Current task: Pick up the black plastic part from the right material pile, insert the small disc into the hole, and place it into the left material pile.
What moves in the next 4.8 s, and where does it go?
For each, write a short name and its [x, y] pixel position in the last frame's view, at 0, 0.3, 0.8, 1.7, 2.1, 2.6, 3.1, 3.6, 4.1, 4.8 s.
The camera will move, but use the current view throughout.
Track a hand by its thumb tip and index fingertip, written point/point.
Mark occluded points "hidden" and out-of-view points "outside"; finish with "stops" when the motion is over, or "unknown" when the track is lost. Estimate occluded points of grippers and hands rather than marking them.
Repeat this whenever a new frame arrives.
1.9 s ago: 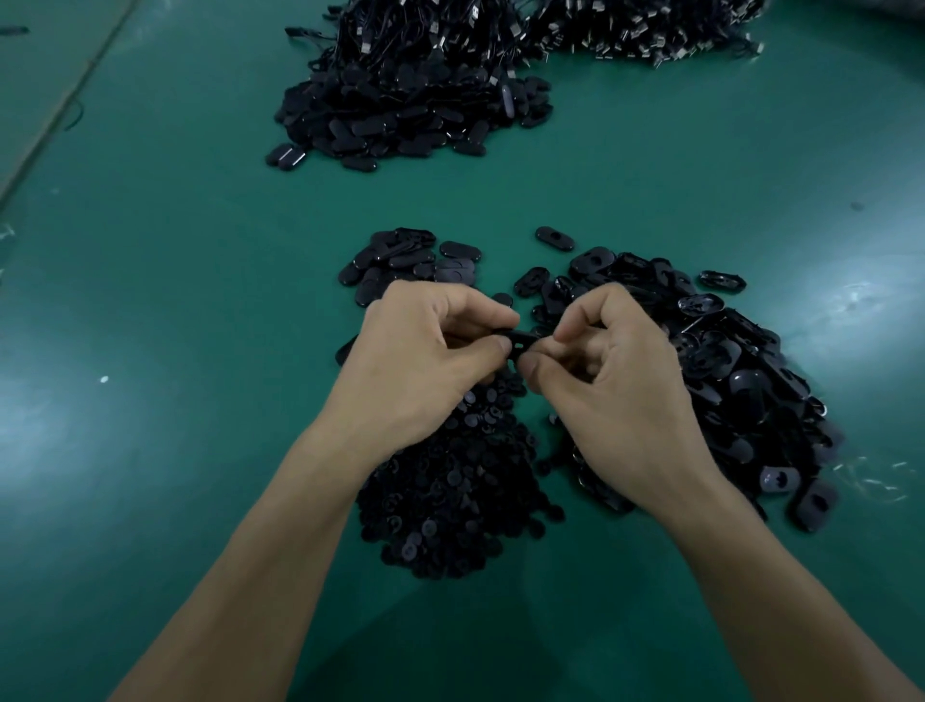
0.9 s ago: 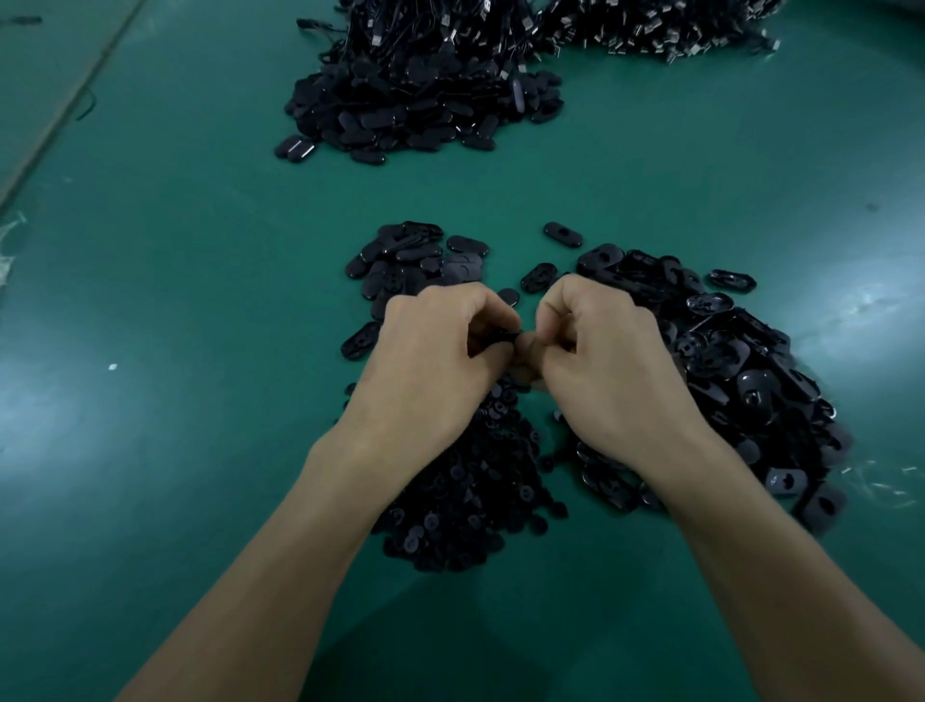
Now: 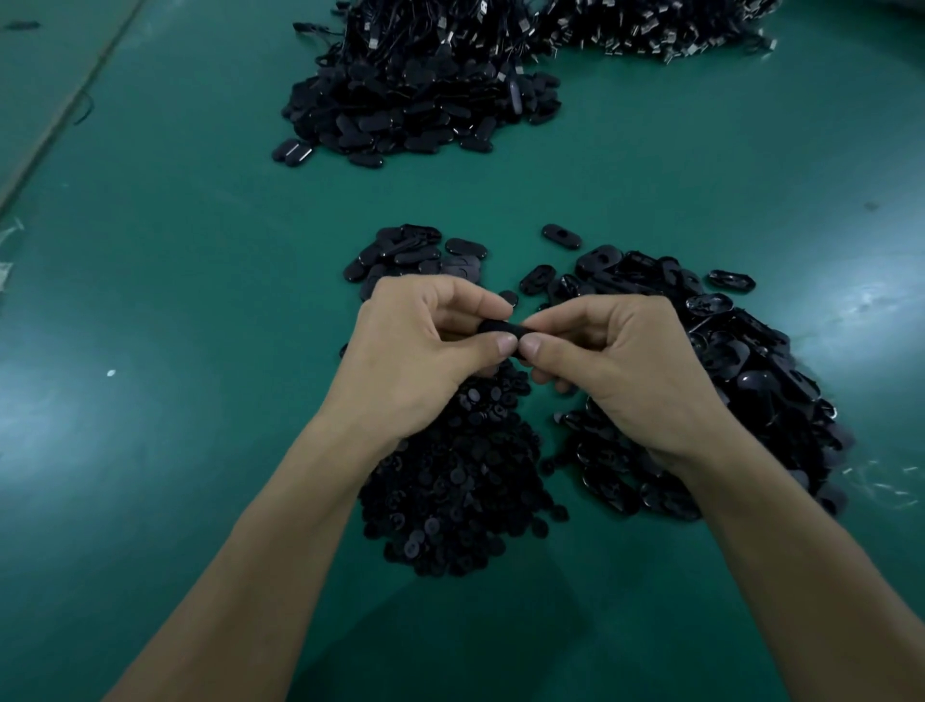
black oval plastic part: [503, 333] [505, 336] [504, 343] [418, 276] hidden hidden hidden hidden hidden hidden
black oval plastic part: hidden hidden hidden [570, 343] [536, 328] [495, 306] [493, 307] [490, 319] stops
small black disc: hidden hidden hidden hidden hidden hidden hidden hidden [501, 379] [520, 379]
left hand: [513, 343]/[509, 315] [513, 346]/[512, 318] [505, 345]/[508, 321] [444, 268]/[439, 239] [507, 324]/[521, 325] [474, 305]/[482, 295] [475, 299]/[478, 291] [477, 310]/[482, 301] [473, 308]/[480, 300] [476, 315]/[480, 307]
right hand: [517, 343]/[519, 334] [519, 346]/[525, 342] [528, 343]/[516, 335] [589, 342]/[583, 357] [551, 331]/[528, 312] [533, 351]/[527, 338] [505, 391]/[505, 389] [510, 397]/[500, 387] [515, 375]/[494, 371] [539, 362]/[512, 378]

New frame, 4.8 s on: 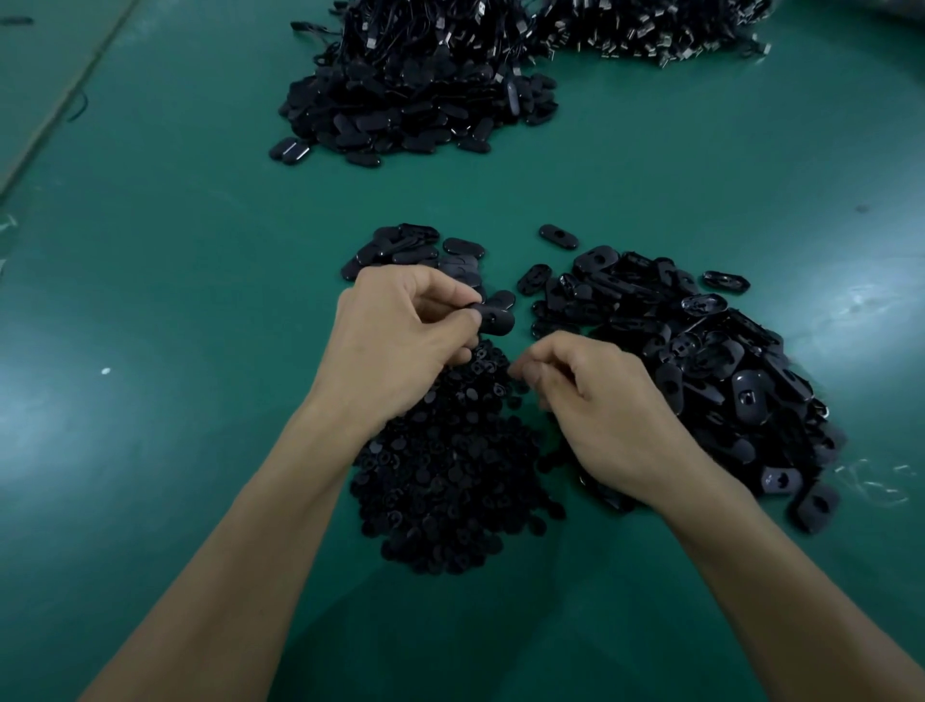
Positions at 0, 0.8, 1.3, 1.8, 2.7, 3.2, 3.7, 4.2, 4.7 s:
black oval plastic part: [488, 318] [511, 324] [516, 327] [518, 329] [514, 346] [530, 341] [524, 331] [528, 318] [520, 339]
left hand: [474, 314]/[478, 305] [487, 318]/[499, 301] [504, 326]/[514, 304] [503, 326]/[517, 306] [517, 358]/[532, 338] [528, 353]/[543, 331] [523, 341]/[540, 314] [517, 332]/[537, 301] [522, 353]/[539, 329]
right hand: [536, 361]/[510, 377] [531, 327]/[508, 296] [525, 333]/[535, 325] [529, 333]/[561, 330] [545, 351]/[565, 360] [551, 347]/[594, 335] [545, 346]/[592, 336] [545, 328]/[589, 321] [553, 344]/[584, 347]

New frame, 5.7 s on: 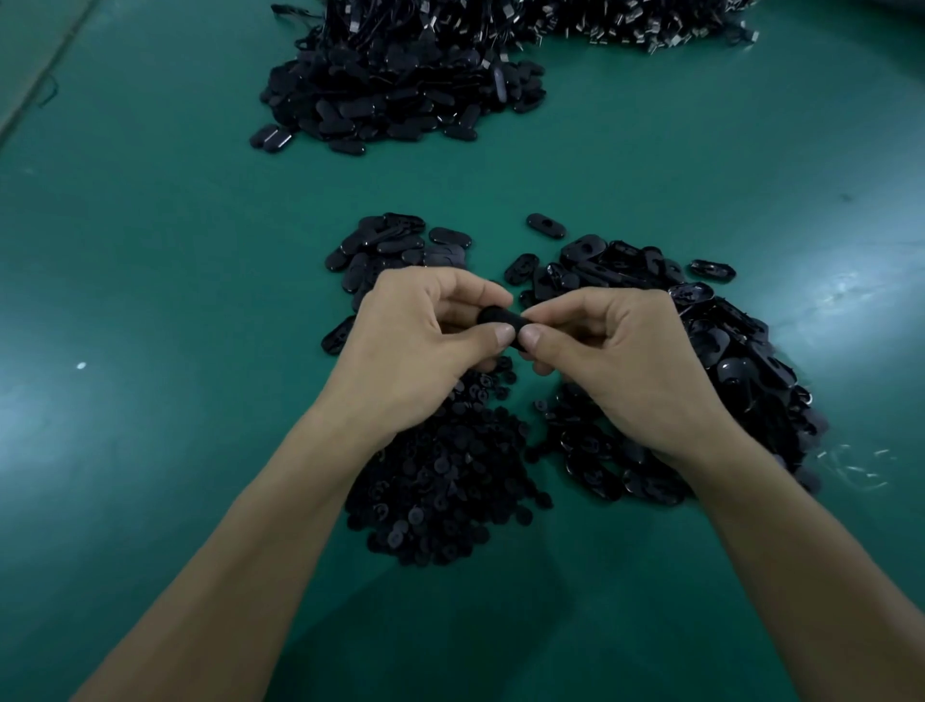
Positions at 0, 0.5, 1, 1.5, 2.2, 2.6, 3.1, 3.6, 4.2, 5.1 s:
black oval plastic part: [503, 321] [505, 328] [414, 282] hidden hidden hidden hidden hidden hidden hidden
black oval plastic part: hidden hidden hidden hidden [505, 317] [506, 315] [508, 322] [458, 293] [474, 303] [476, 291]
small black disc: hidden hidden hidden hidden hidden hidden hidden [506, 369] [510, 352] [518, 318]
left hand: [506, 332]/[509, 304] [511, 341]/[515, 321] [410, 282]/[415, 263] [407, 289]/[405, 243] [495, 294]/[499, 317] [485, 320]/[491, 300] [508, 330]/[494, 320] [477, 292]/[469, 292] [463, 292]/[466, 278] [462, 290]/[466, 274]
right hand: [519, 332]/[518, 324] [520, 339]/[523, 339] [580, 301]/[568, 271] [558, 314]/[559, 305] [502, 321]/[514, 316] [522, 311]/[529, 297] [516, 314]/[500, 285] [502, 370]/[510, 359] [517, 336]/[498, 324] [502, 324]/[514, 311]

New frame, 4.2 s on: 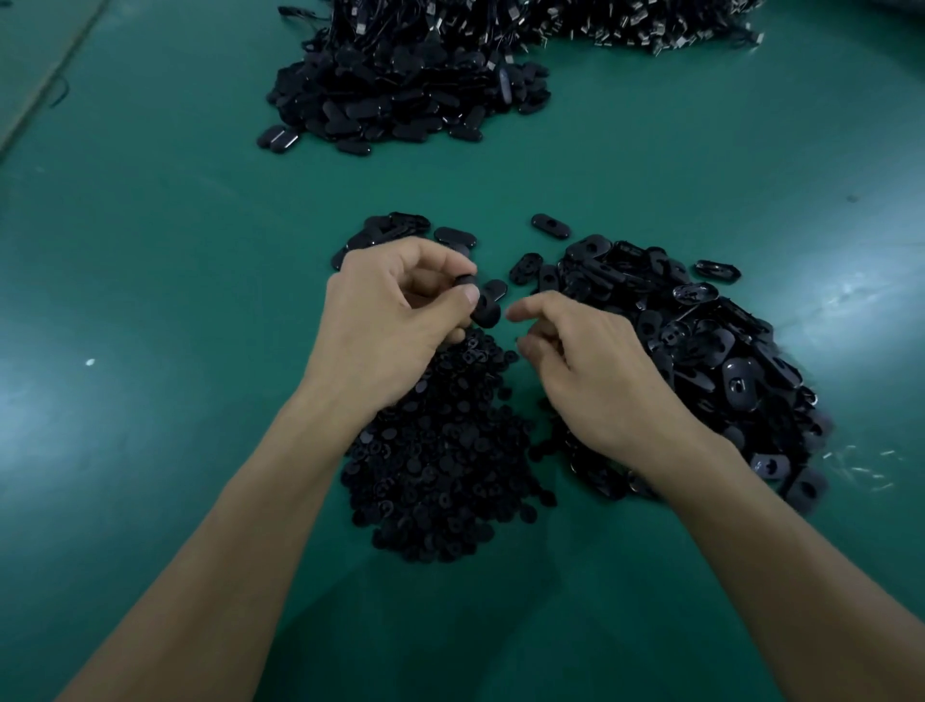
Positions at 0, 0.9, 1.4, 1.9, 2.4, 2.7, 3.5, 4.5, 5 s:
black oval plastic part: [480, 301] [482, 290] [486, 289] [499, 291] [512, 286] [506, 289] [498, 317] [500, 317] [492, 321]
small black disc: [515, 351] [524, 316] [529, 308] [534, 281] hidden hidden hidden hidden hidden
left hand: [469, 291]/[472, 277] [468, 288]/[472, 272] [467, 289]/[475, 274] [479, 292]/[488, 269] [501, 294]/[507, 272] [499, 302]/[512, 280] [508, 325]/[519, 293] [504, 322]/[508, 294] [499, 332]/[498, 302]
right hand: [522, 334]/[503, 323] [508, 323]/[520, 309] [520, 317]/[516, 292] [532, 290]/[533, 278] [522, 291]/[522, 282] [518, 293]/[516, 281] [512, 311]/[514, 299] [511, 322]/[519, 318] [504, 329]/[508, 321]

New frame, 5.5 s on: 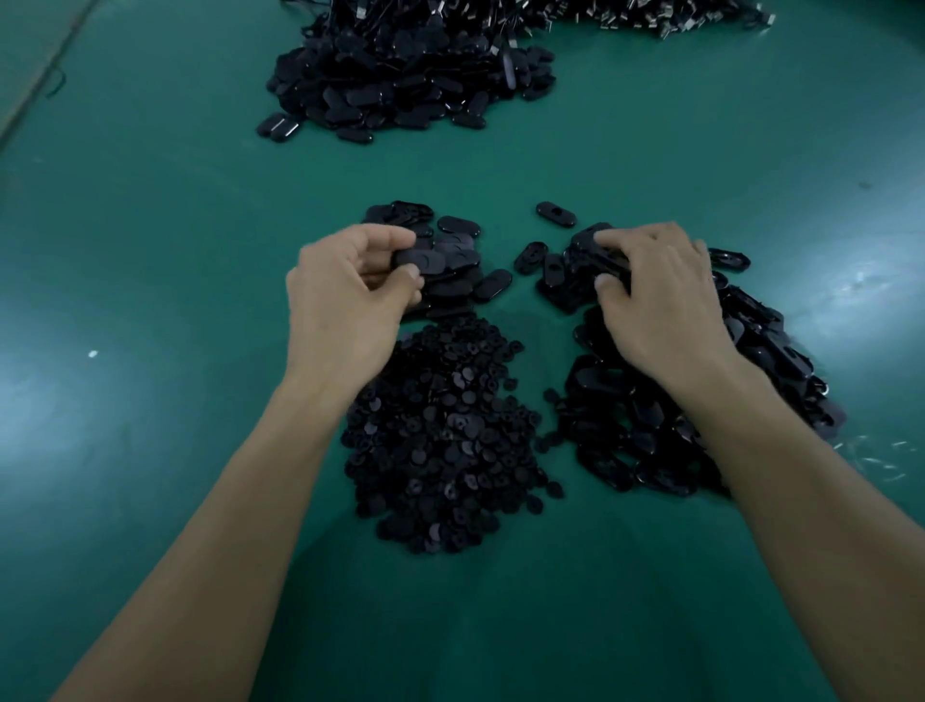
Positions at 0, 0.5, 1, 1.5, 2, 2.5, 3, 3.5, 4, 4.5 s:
black oval plastic part: hidden hidden hidden [616, 255] [503, 285] [512, 298] [499, 273] [493, 264] [491, 279] [490, 285]
small black disc: hidden hidden hidden hidden hidden hidden hidden hidden [509, 347] [520, 300]
left hand: [409, 268]/[413, 236] [426, 281]/[430, 232] [451, 274]/[463, 261] [458, 278]/[468, 273] [494, 287]/[495, 285] [498, 292]/[508, 284] [513, 292]/[504, 296] [478, 282]/[486, 243] [476, 277]/[492, 259] [475, 275]/[492, 260]
right hand: [609, 273]/[600, 237] [591, 272]/[585, 246] [578, 283]/[599, 252] [609, 257]/[615, 243] [517, 301]/[518, 280] [519, 297]/[516, 283] [519, 301]/[508, 300] [493, 375]/[514, 368] [508, 344]/[512, 342] [522, 298]/[516, 313]

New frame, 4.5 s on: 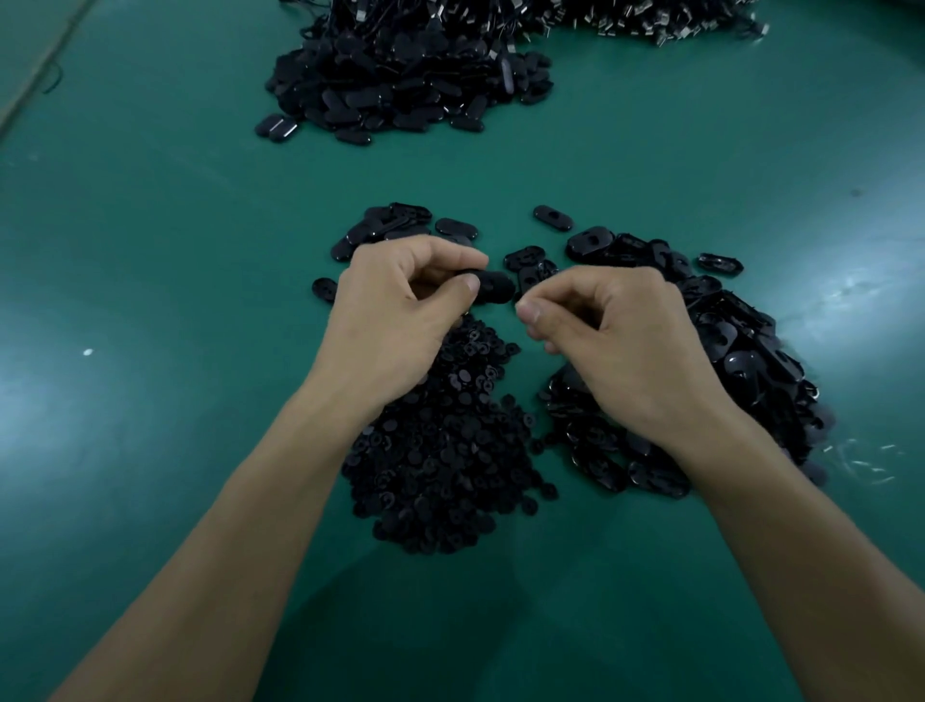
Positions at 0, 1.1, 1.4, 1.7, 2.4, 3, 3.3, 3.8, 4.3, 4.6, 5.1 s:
black oval plastic part: [487, 287] [511, 298] [508, 299] [491, 302] [493, 297] [502, 292] [505, 290] [498, 291] [448, 269] [392, 257] hidden
left hand: [472, 277]/[490, 262] [508, 300]/[522, 281] [503, 316]/[525, 285] [489, 317]/[520, 285] [506, 308]/[515, 273] [514, 316]/[516, 266] [506, 312]/[504, 272] [507, 312]/[502, 277] [445, 281]/[441, 248] [390, 268]/[382, 229] [413, 269]/[419, 247]
right hand: [519, 300]/[513, 315] [519, 302]/[561, 296] [524, 304]/[570, 308] [540, 309]/[534, 312] [507, 307]/[509, 295] [517, 297]/[517, 292] [517, 299]/[518, 295] [512, 300]/[517, 302] [563, 307]/[544, 289] [551, 295]/[562, 255] [562, 293]/[565, 278]

